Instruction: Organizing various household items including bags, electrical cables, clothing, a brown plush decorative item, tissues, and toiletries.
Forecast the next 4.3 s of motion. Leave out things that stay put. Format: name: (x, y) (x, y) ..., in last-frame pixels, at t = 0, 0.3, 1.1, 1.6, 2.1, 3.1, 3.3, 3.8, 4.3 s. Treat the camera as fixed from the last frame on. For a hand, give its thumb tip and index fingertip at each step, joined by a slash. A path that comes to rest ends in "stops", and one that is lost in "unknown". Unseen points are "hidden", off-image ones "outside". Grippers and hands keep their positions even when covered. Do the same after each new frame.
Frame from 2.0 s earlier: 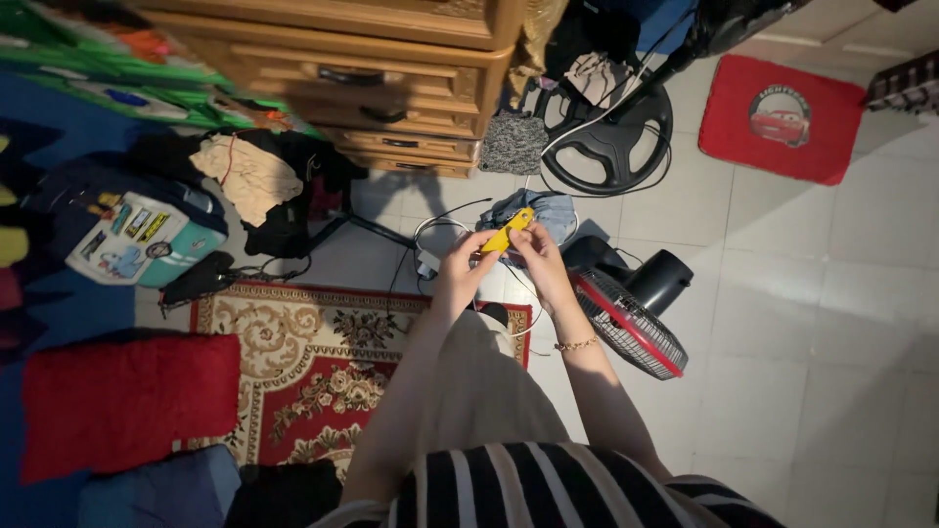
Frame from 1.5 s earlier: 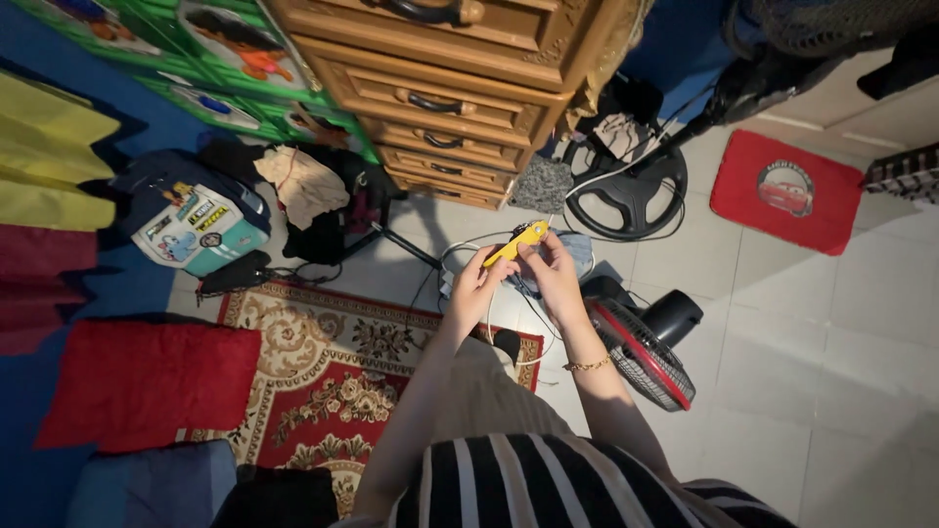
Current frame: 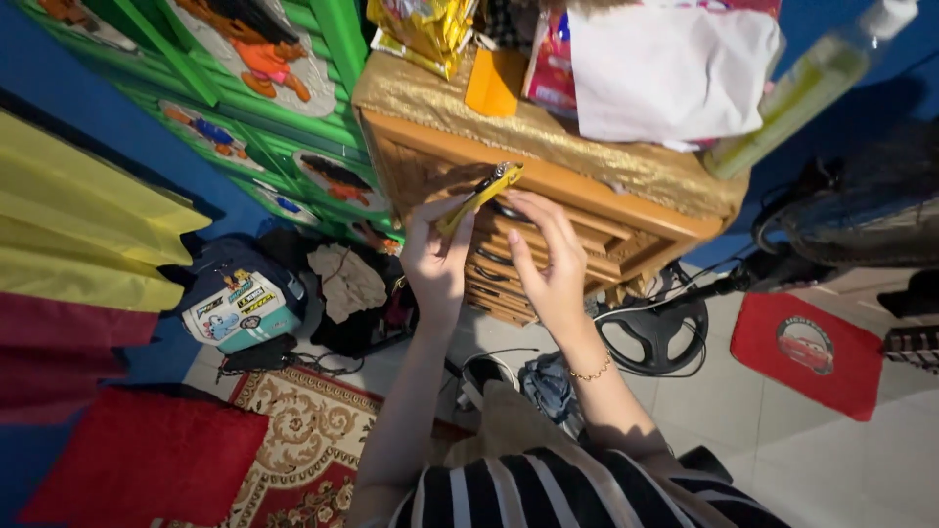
yellow utility knife: (480, 198) (477, 127) (485, 78) (483, 74) hidden hidden hidden hidden hidden
left hand: (469, 218)/(456, 204) (473, 154)/(457, 132) (487, 128)/(477, 79) (480, 176)/(463, 133) (497, 311)/(499, 288) (559, 388)/(559, 381) (552, 386)/(552, 379) (535, 377)/(536, 372) (537, 373)/(537, 367)
right hand: (510, 232)/(513, 203) (489, 180)/(494, 133) (459, 164)/(486, 91) (488, 204)/(500, 164) (549, 321)/(562, 293) (592, 411)/(594, 404) (582, 410)/(583, 404) (552, 395)/(569, 392) (546, 397)/(570, 391)

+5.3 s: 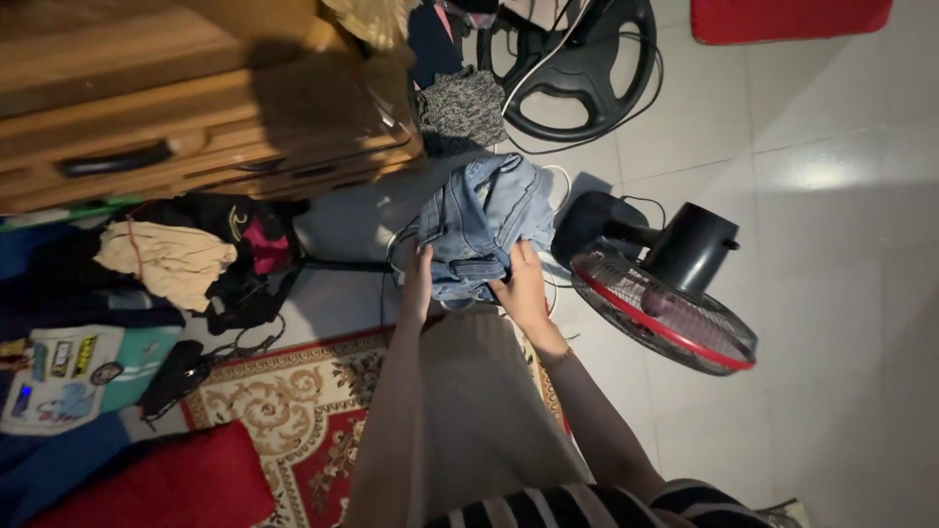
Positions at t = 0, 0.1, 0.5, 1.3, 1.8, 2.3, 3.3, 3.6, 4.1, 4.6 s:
blue denim jeans: (483, 224) (481, 226) (487, 237) (542, 283) (661, 396) (752, 484) (877, 468) outside outside outside
left hand: (426, 246)/(416, 234) (422, 258)/(417, 242) (416, 309)/(408, 275) outside/(447, 476) outside outside outside outside outside outside
right hand: (490, 280)/(501, 244) (491, 293)/(504, 246) (512, 368)/(529, 311) outside outside outside outside outside outside outside

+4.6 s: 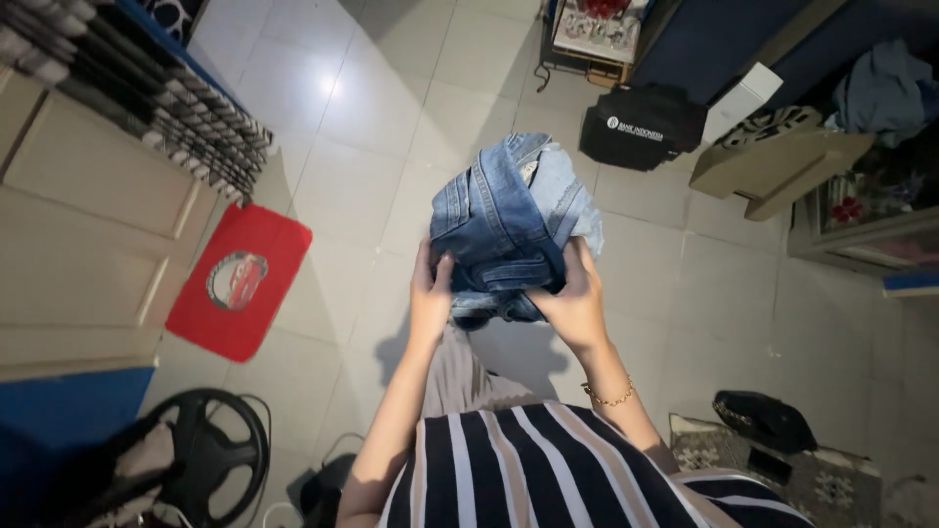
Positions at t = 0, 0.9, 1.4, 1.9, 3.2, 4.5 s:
blue denim jeans: (511, 227) outside outside outside outside outside
left hand: (449, 256)/(436, 233) outside outside outside outside outside
right hand: (530, 286)/(551, 235) outside outside outside outside outside

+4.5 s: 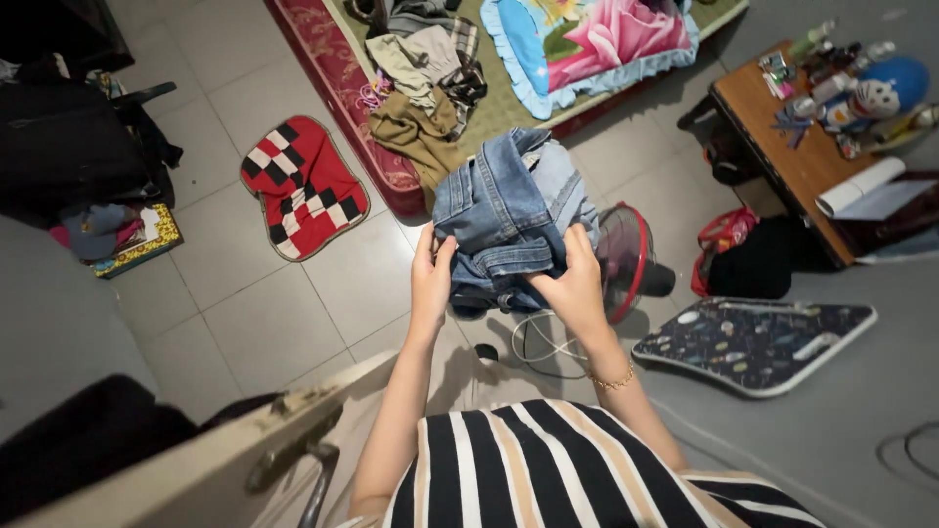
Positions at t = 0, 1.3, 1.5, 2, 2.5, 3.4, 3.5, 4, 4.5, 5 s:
blue denim jeans: (511, 220) (359, 95) (342, 79) (330, 25) (345, 2) outside stops
left hand: (452, 239)/(449, 218) (258, 34)/(258, 25) (238, 7)/(242, 2) outside outside outside outside outside (410, 37)/(424, 49) (422, 158)/(430, 175)
right hand: (525, 267)/(548, 237) (317, 13)/outside outside outside outside outside outside outside (411, 78)/(419, 78) (401, 205)/(407, 203)

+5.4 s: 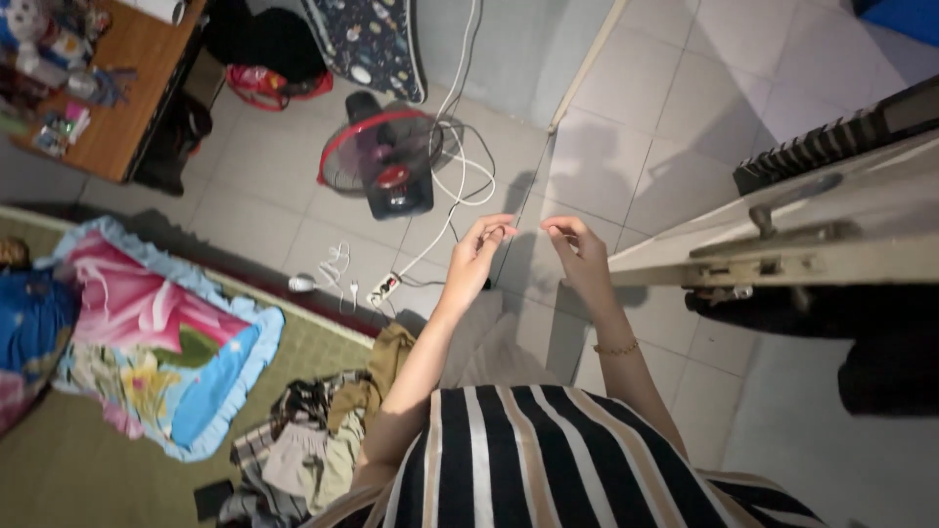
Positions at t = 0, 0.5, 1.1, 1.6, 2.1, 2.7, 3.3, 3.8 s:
left hand: (499, 230)/(509, 219) (532, 106)/(545, 100) outside outside outside outside outside outside
right hand: (552, 229)/(548, 226) (585, 97)/(578, 95) outside outside outside outside outside outside

